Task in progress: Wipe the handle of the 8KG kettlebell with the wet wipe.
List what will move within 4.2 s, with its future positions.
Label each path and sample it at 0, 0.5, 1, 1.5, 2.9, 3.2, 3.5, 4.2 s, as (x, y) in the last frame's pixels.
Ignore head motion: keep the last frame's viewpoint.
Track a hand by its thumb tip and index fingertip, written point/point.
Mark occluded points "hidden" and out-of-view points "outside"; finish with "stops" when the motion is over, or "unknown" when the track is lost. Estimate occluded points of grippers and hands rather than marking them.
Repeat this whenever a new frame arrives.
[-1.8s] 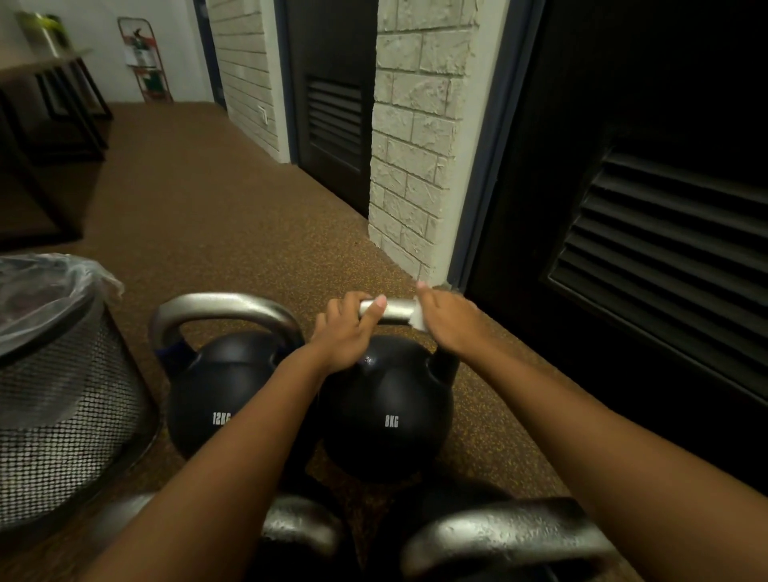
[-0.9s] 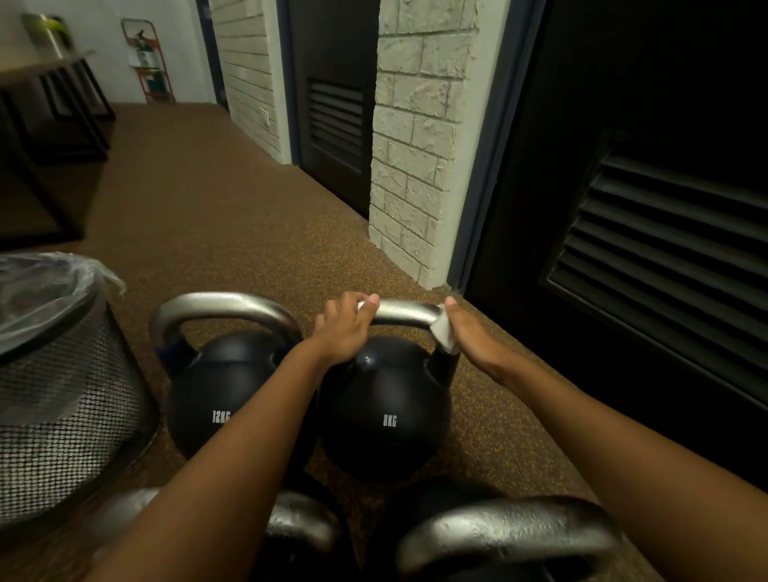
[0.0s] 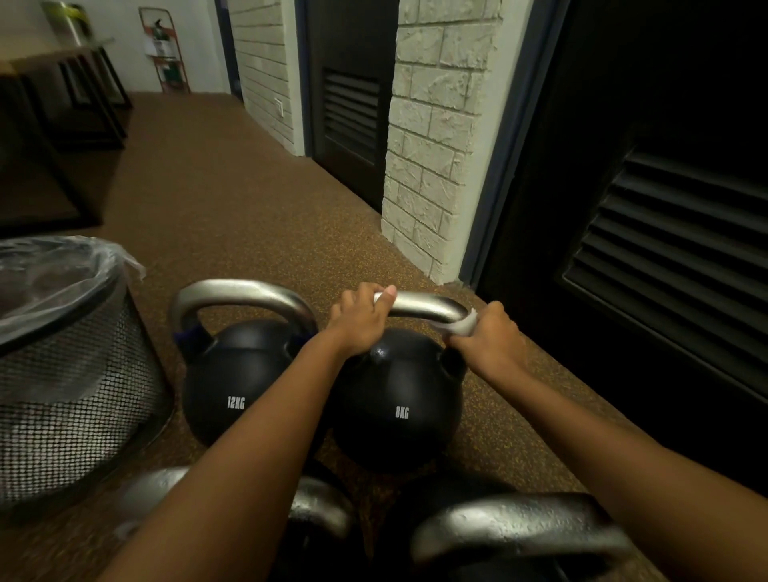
white wet wipe: (461, 324) (456, 319) (453, 316) (448, 312) (457, 316) (443, 311) (426, 308) (436, 300)
right hand: (445, 335)/(479, 317) (442, 334)/(459, 299) (437, 326)/(450, 294) (435, 322)/(448, 283) (449, 331)/(465, 305) (448, 318)/(442, 295) (438, 303)/(419, 273) (438, 283)/(438, 286)

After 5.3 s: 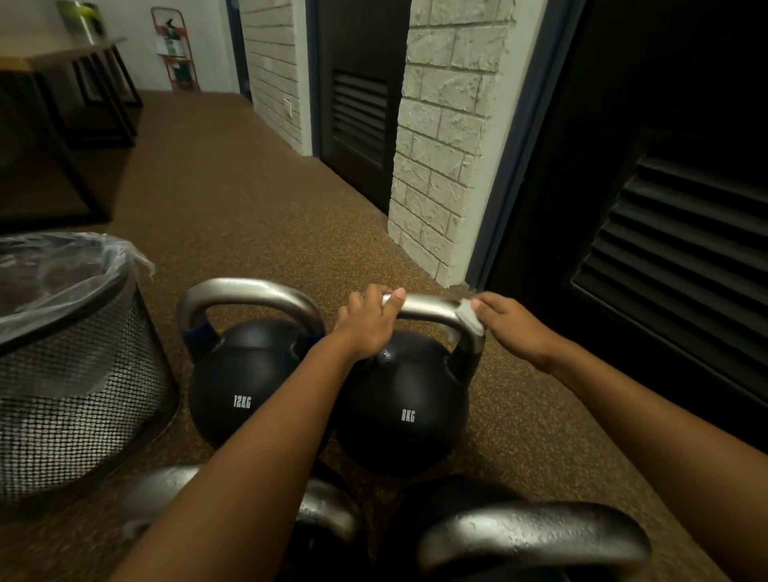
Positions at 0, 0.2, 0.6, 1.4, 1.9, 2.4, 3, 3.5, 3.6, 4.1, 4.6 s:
white wet wipe: (469, 317) (479, 333) (463, 332) (458, 314) (429, 307) (403, 311) (425, 302) (472, 323) (478, 337) (448, 314) (210, 329)
left hand: (400, 291)/(390, 291) (400, 291)/(389, 289) (399, 291)/(388, 291) (400, 290)/(388, 289) (401, 291)/(389, 291) (400, 290)/(387, 290) (400, 291)/(388, 290) (401, 292)/(389, 290) (402, 291)/(386, 290) (410, 278)/(397, 287) (203, 300)/(196, 270)
right hand: (471, 298)/(457, 302) (482, 318)/(467, 322) (471, 327)/(474, 316) (448, 326)/(461, 315) (429, 324)/(432, 304) (403, 287)/(399, 291) (427, 277)/(423, 301) (477, 304)/(458, 315) (486, 319)/(466, 326) (447, 305)/(449, 273) (263, 322)/(278, 250)

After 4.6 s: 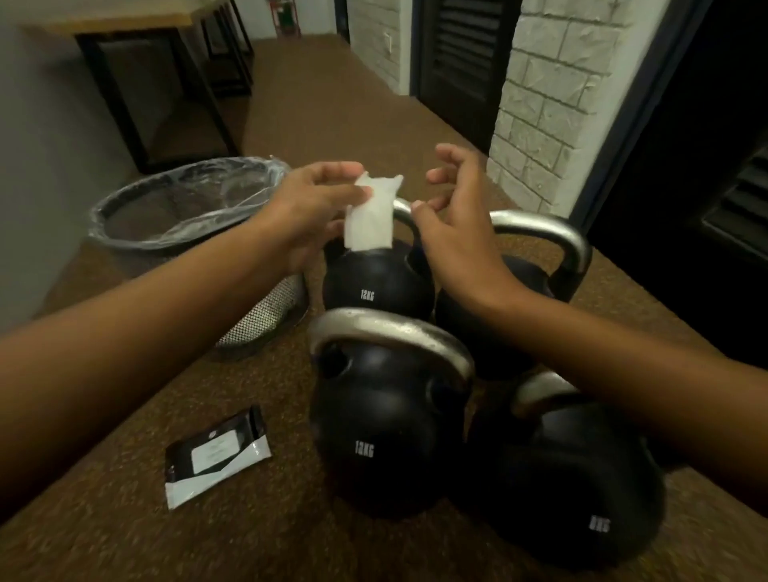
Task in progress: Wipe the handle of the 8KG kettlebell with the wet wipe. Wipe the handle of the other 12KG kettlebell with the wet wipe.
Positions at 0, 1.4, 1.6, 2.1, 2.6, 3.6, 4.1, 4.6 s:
white wet wipe: (372, 212) (327, 334) (327, 333) (334, 332) (332, 332) (338, 327) (343, 324) (352, 322)
left hand: (371, 188)/(365, 166) (329, 345)/(322, 306) (332, 344)/(327, 306) (335, 335)/(331, 308) (315, 321)/(331, 300) (336, 293)/(349, 316) (333, 290)/(344, 320) (341, 287)/(352, 316)
right hand: (415, 205)/(430, 147) (408, 328)/(417, 310) stops

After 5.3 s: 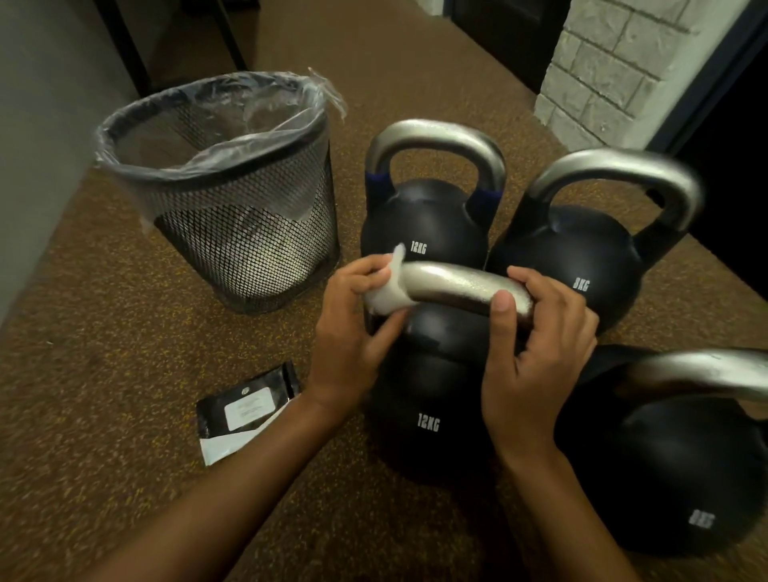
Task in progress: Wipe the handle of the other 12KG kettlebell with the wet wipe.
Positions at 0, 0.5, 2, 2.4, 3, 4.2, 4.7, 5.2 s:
white wet wipe: (389, 288) (380, 294) (411, 290) (414, 279) (454, 282) (445, 293) (403, 291) (388, 295)
left hand: (405, 307)/(384, 269) (403, 307)/(373, 274) (433, 310)/(423, 250) (406, 232)/(407, 274) (436, 232)/(438, 258) (431, 264)/(446, 263) (408, 302)/(402, 247) (385, 303)/(376, 257)

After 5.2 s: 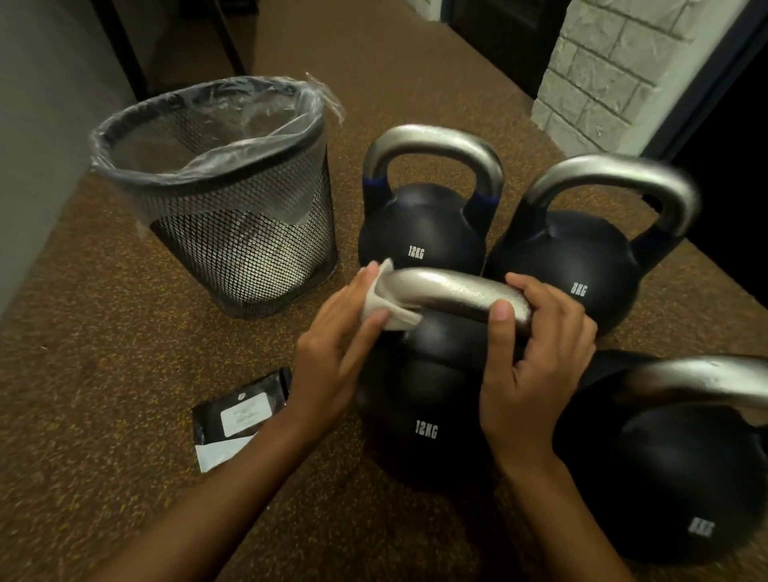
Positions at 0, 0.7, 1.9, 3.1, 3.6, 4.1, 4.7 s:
white wet wipe: (385, 301) (400, 304) (420, 308) (422, 291) (420, 299) (462, 317) (443, 296)
left hand: (382, 309)/(372, 262) (384, 296)/(381, 253) (407, 281)/(433, 262) (427, 233)/(428, 275) (410, 250)/(430, 273) (463, 260)/(454, 278) (441, 243)/(442, 277)

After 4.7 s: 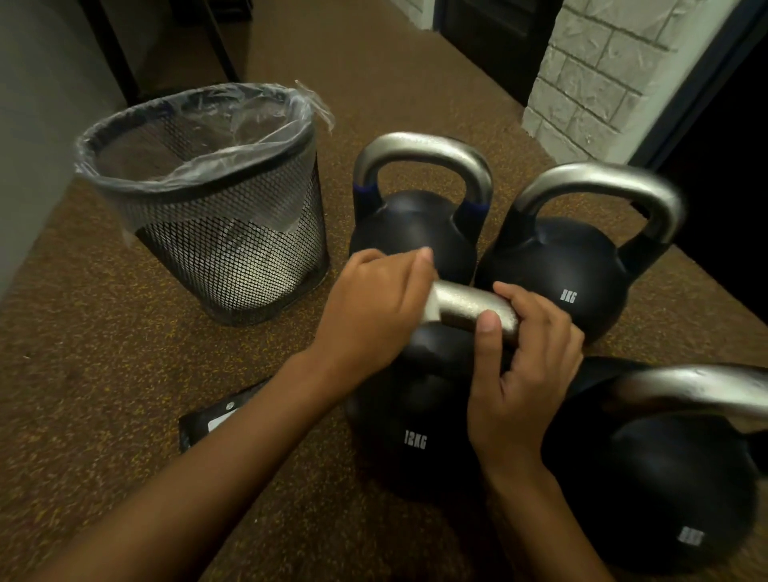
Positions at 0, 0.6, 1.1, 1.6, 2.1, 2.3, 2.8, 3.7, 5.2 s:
white wet wipe: (431, 305) (408, 308) (380, 303) (402, 304) (443, 299) (444, 297) (429, 290) (427, 323) (544, 357)
left hand: (428, 252)/(430, 285) (394, 287)/(406, 247) (390, 319)/(376, 260) (413, 318)/(419, 271) (458, 315)/(467, 231) (454, 316)/(458, 212) (400, 243)/(414, 288) (395, 245)/(408, 290) (395, 247)/(405, 288)
right hand: (498, 315)/(501, 285) (497, 314)/(501, 286) (497, 314)/(504, 286) (497, 314)/(501, 285) (454, 315)/(457, 294) (439, 300)/(448, 276) (445, 289)/(438, 286) (442, 270)/(451, 300) (572, 316)/(513, 322)

